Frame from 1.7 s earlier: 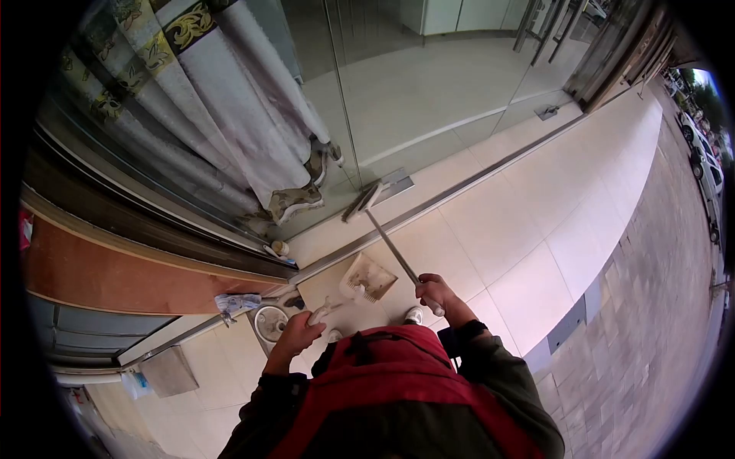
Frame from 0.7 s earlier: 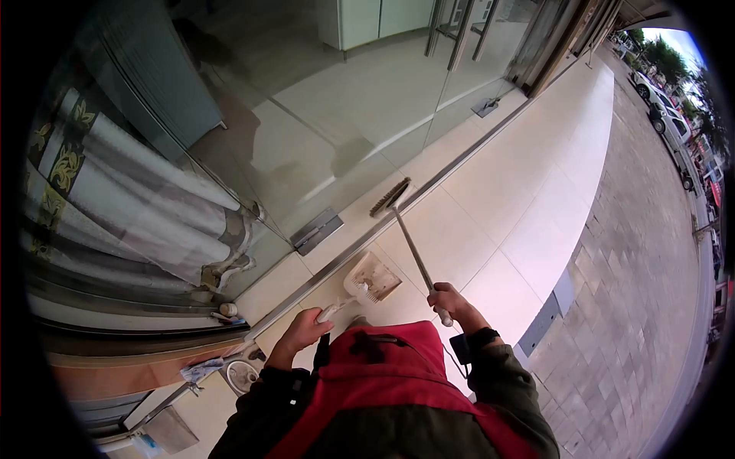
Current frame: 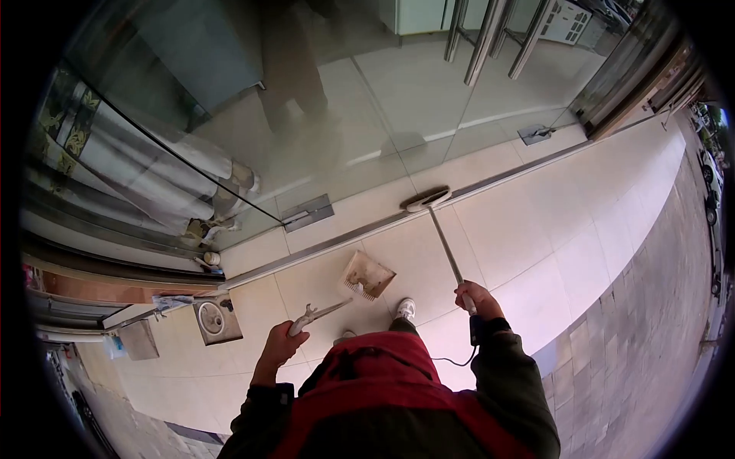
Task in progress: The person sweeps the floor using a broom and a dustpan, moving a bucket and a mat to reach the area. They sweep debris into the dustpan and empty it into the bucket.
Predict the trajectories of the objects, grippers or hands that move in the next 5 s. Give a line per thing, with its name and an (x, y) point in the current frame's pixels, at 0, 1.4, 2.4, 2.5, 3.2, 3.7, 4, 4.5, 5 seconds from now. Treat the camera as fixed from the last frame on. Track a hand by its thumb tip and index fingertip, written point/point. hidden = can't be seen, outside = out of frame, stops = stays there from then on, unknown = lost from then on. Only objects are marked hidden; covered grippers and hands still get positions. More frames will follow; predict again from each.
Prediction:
long-handled broom: (441, 236) (354, 297) (329, 314) (328, 311) (523, 209) (529, 175) (530, 162) (564, 147) (597, 149)
beige long-handled dustpan: (366, 278) (305, 351) (312, 358) (323, 353) (483, 257) (556, 194) (563, 167) (581, 146) (616, 150)
left hand: (307, 336)/(300, 339) (298, 391)/(296, 395) (305, 396)/(303, 401) (316, 401)/(311, 404) (430, 317)/(413, 316) (524, 221)/(512, 214) (532, 177)/(524, 174) (562, 149)/(554, 147) (602, 146)/(596, 144)
right hand: (459, 293)/(454, 289) (390, 344)/(388, 337) (382, 346)/(380, 340) (371, 338)/(371, 331) (530, 242)/(531, 243) (540, 223)/(540, 219) (551, 202)/(551, 197) (573, 191)/(570, 183) (611, 189)/(611, 185)

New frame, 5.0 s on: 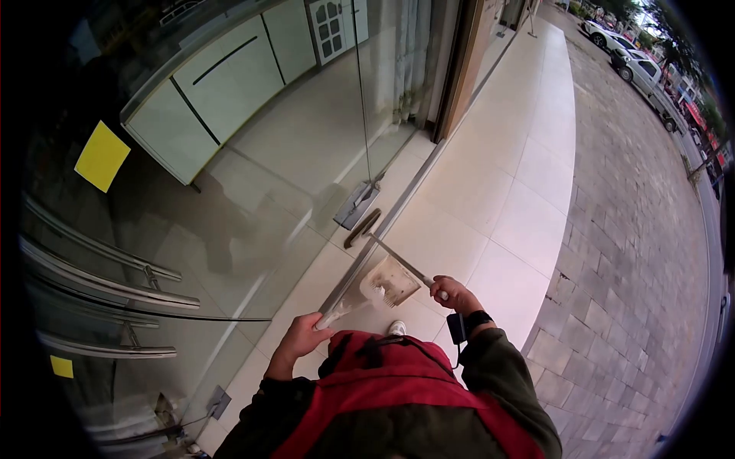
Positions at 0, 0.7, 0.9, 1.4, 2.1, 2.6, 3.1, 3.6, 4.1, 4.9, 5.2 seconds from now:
long-handled broom: (388, 250) (435, 158) (443, 150) (457, 116) (480, 132) (469, 127) (450, 190) (409, 268) (418, 235) (488, 146) (507, 139)
beige long-handled dustpan: (388, 285) (447, 160) (451, 143) (466, 123) (479, 146) (476, 170) (477, 228) (462, 246) (455, 237) (512, 155) (529, 144)
left hand: (333, 331)/(328, 326) (414, 194)/(406, 196) (428, 173)/(418, 177) (480, 157)/(471, 163) (497, 178)/(492, 187) (504, 211)/(504, 221) (511, 249)/(511, 259) (503, 265)/(501, 273) (503, 266)/(503, 275) (550, 194)/(550, 200) (559, 180)/(559, 185)
right hand: (436, 298)/(432, 295) (481, 195)/(480, 190) (485, 190)/(481, 184) (489, 139)/(484, 139) (519, 142)/(518, 143) (502, 145)/(502, 144) (494, 179)/(489, 179) (458, 224)/(450, 227) (467, 202)/(457, 206) (529, 147)/(521, 145) (543, 133)/(535, 133)

